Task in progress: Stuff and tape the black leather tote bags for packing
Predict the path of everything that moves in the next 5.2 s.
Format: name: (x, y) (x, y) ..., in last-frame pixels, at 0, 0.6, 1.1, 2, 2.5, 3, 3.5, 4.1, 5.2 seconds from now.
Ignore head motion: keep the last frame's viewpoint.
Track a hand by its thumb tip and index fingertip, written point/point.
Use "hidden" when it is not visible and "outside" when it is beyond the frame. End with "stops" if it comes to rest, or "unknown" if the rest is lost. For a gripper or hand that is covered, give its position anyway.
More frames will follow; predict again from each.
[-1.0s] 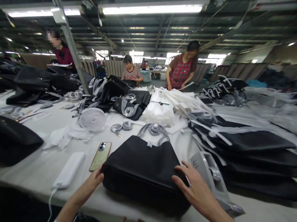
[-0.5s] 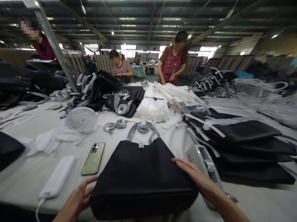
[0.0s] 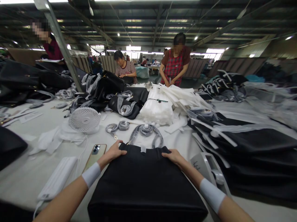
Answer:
black leather tote bag: (146, 184) (144, 184) (146, 174) (144, 173) (149, 177) (144, 183) (147, 188) (148, 187) (143, 187)
left hand: (126, 146)/(124, 144) (141, 140)/(139, 138) (159, 145)/(153, 149) (157, 137)/(153, 139) (162, 134)/(159, 133) (159, 133)/(156, 133) (140, 145)/(139, 142) outside/(105, 174) (111, 177)/(112, 168)
right hand: (161, 153)/(162, 155) (164, 156)/(165, 154) (165, 156)/(167, 151) (165, 155)/(166, 151) (165, 155)/(166, 151) (164, 154)/(165, 150) (162, 153)/(165, 150) (179, 181)/(170, 160) (170, 175)/(171, 175)

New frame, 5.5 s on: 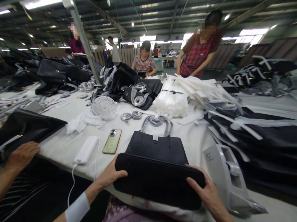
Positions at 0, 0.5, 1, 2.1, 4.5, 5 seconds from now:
black leather tote bag: (158, 170) (155, 168) (157, 167) (156, 163) (157, 150) (157, 150)
left hand: (127, 172)/(125, 155) (131, 157)/(128, 156) (131, 155)/(126, 155) (132, 151)/(127, 144) unknown
right hand: (187, 175)/(188, 167) (184, 165)/(187, 165) (182, 162)/(187, 163) (161, 165)/(160, 153) (184, 104)/(186, 105) (187, 114)/(189, 112)

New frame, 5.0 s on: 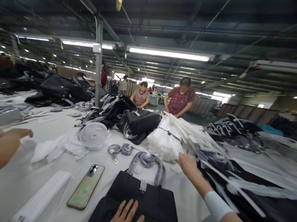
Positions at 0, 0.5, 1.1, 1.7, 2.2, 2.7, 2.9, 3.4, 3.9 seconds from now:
black leather tote bag: (142, 202) (142, 202) (142, 202) (142, 202) outside outside outside outside outside
long white foam tube: hidden hidden (138, 197) (137, 164) (136, 191) hidden hidden hidden hidden
left hand: outside/(144, 215) outside/(144, 215) outside/(144, 216) outside/(142, 215) outside/(134, 202) outside/(134, 210) outside/(135, 213) outside/(130, 217) outside/(129, 219)
right hand: (177, 159)/(180, 158) (179, 164)/(181, 163) (173, 195)/(170, 193) (160, 178)/(161, 175) (159, 210)/(154, 197) outside outside (176, 220)/outside outside

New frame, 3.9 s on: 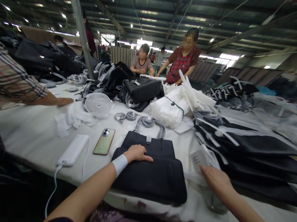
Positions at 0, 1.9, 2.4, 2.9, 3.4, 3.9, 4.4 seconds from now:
black leather tote bag: (149, 169) (142, 152) (154, 156) (150, 165) stops
long translucent wrapping strip: (200, 171) (102, 166) (102, 166) (102, 166) (102, 166) (192, 167) (99, 164)
right hand: (205, 167)/(201, 168) (151, 145)/(151, 138) unknown

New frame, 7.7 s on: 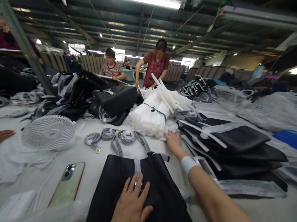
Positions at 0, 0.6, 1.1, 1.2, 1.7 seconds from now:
black leather tote bag: (137, 191) (137, 191) (137, 191) (137, 191) (152, 216)
small white foam pad: (170, 131) (162, 180) (172, 174) (174, 173) (187, 174)
left hand: (148, 206)/(150, 182) (146, 203)/(147, 183) (144, 202)/(145, 184) (145, 203)/(146, 184) (171, 208)/(171, 190)
right hand: (169, 137)/(165, 135) (166, 195)/(156, 179) unknown

